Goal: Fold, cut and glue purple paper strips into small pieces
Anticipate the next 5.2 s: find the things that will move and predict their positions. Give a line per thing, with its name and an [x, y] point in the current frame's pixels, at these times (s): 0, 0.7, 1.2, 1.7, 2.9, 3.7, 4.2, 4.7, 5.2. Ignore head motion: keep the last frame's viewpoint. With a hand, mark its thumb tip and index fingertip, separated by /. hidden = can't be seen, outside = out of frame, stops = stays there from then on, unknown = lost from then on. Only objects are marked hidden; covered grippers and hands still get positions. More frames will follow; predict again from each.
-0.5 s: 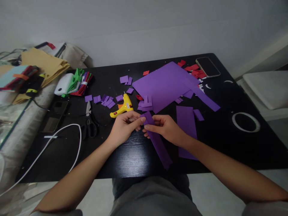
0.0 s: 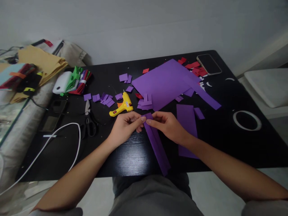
long folded purple paper strip: [157, 143] [157, 145] [159, 146] [162, 147] [161, 147] [161, 143] [159, 140] [157, 136] [154, 134]
left hand: [149, 118]/[144, 124] [147, 115]/[143, 126] [147, 119]/[145, 117] [147, 123]/[147, 118] [147, 121]/[146, 118] [145, 119]/[143, 121] [145, 117]/[142, 122] stops
right hand: [144, 122]/[145, 122] [145, 123]/[145, 123] [146, 121]/[146, 122] [146, 120]/[147, 123] [146, 121]/[147, 123] [143, 124]/[142, 128] [142, 125]/[141, 130] stops

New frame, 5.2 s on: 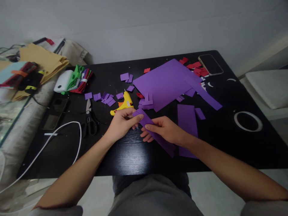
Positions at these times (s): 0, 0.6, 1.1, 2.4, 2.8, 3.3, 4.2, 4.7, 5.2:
long folded purple paper strip: [155, 133] [152, 129] [151, 126] [145, 120] [143, 119] [138, 114] [134, 108] [150, 149] [148, 142]
left hand: [146, 118]/[141, 121] [146, 117]/[140, 122] [148, 119]/[140, 123] [148, 121]/[141, 127] [146, 118]/[142, 125] [129, 101]/[126, 111] [108, 89]/[109, 97] [138, 112]/[138, 112] [144, 113]/[146, 110]
right hand: [142, 126]/[141, 131] [143, 125]/[142, 130] [143, 125]/[142, 130] [143, 126]/[142, 130] [143, 126]/[142, 130] [143, 126]/[143, 130] [145, 123]/[144, 125] [148, 121]/[140, 122] [148, 122]/[149, 117]

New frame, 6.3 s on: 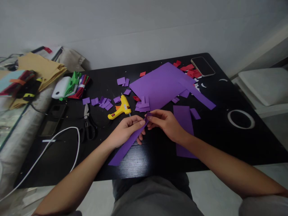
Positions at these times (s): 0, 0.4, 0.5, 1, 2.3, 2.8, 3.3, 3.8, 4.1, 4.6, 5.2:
left hand: [147, 121]/[145, 126] [148, 125]/[143, 128] [148, 125]/[144, 128] [147, 122]/[144, 135] [148, 126]/[144, 131] [145, 122]/[142, 127] [143, 121]/[142, 126] [144, 122]/[142, 126] [144, 123]/[142, 127] [144, 122]/[142, 125] [143, 122]/[141, 125]
right hand: [146, 118]/[146, 118] [147, 117]/[145, 114] [145, 122]/[145, 112] [143, 130]/[146, 123] [146, 119]/[148, 115] [145, 121]/[145, 117] [143, 127]/[144, 121] [144, 127]/[145, 123] [144, 127]/[145, 124] [144, 127]/[145, 124] [143, 129]/[144, 125]

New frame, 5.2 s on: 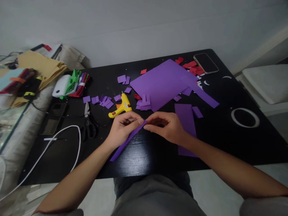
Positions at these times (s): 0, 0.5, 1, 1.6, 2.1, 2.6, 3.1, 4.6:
long folded purple paper strip: [127, 140] [129, 143] [131, 139] [130, 139] [132, 138] [135, 135] [138, 130] [147, 121]
right hand: [144, 128]/[145, 123] [145, 126]/[147, 126] [146, 121]/[150, 121] [147, 118]/[150, 120] [146, 118]/[148, 118] [144, 120]/[146, 120] [145, 118]/[148, 118] [145, 119]/[145, 120]

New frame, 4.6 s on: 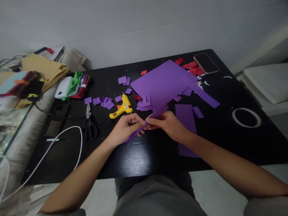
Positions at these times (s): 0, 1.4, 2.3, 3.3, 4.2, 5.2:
long folded purple paper strip: [147, 122] [162, 109] [154, 146] [153, 148] [154, 151] [156, 149]
left hand: [148, 123]/[144, 126] [145, 119]/[142, 121] [151, 131]/[145, 131] [150, 126]/[147, 133] stops
right hand: [145, 120]/[146, 120] [151, 111]/[153, 111] [145, 125]/[143, 119] [145, 123]/[144, 117] [145, 124]/[146, 119] [145, 122]/[146, 121]

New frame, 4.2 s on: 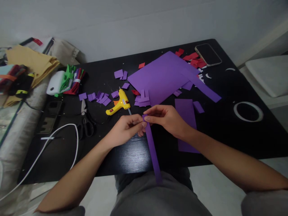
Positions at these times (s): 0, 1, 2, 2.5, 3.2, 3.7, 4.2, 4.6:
long folded purple paper strip: [152, 148] [154, 146] [153, 144] [158, 147] [158, 146] [159, 146] [158, 146] [156, 142]
left hand: [148, 123]/[144, 130] [148, 124]/[145, 130] [146, 121]/[142, 128] [143, 119]/[144, 113] [144, 122]/[144, 118] [145, 122]/[144, 119] [142, 118]/[142, 120] [140, 116]/[139, 119]
right hand: [143, 120]/[144, 115] [143, 119]/[144, 117] [142, 119]/[144, 118] [144, 118]/[144, 119] [142, 121]/[143, 120] [142, 122]/[143, 121] [141, 122]/[144, 121] [141, 119]/[141, 123]

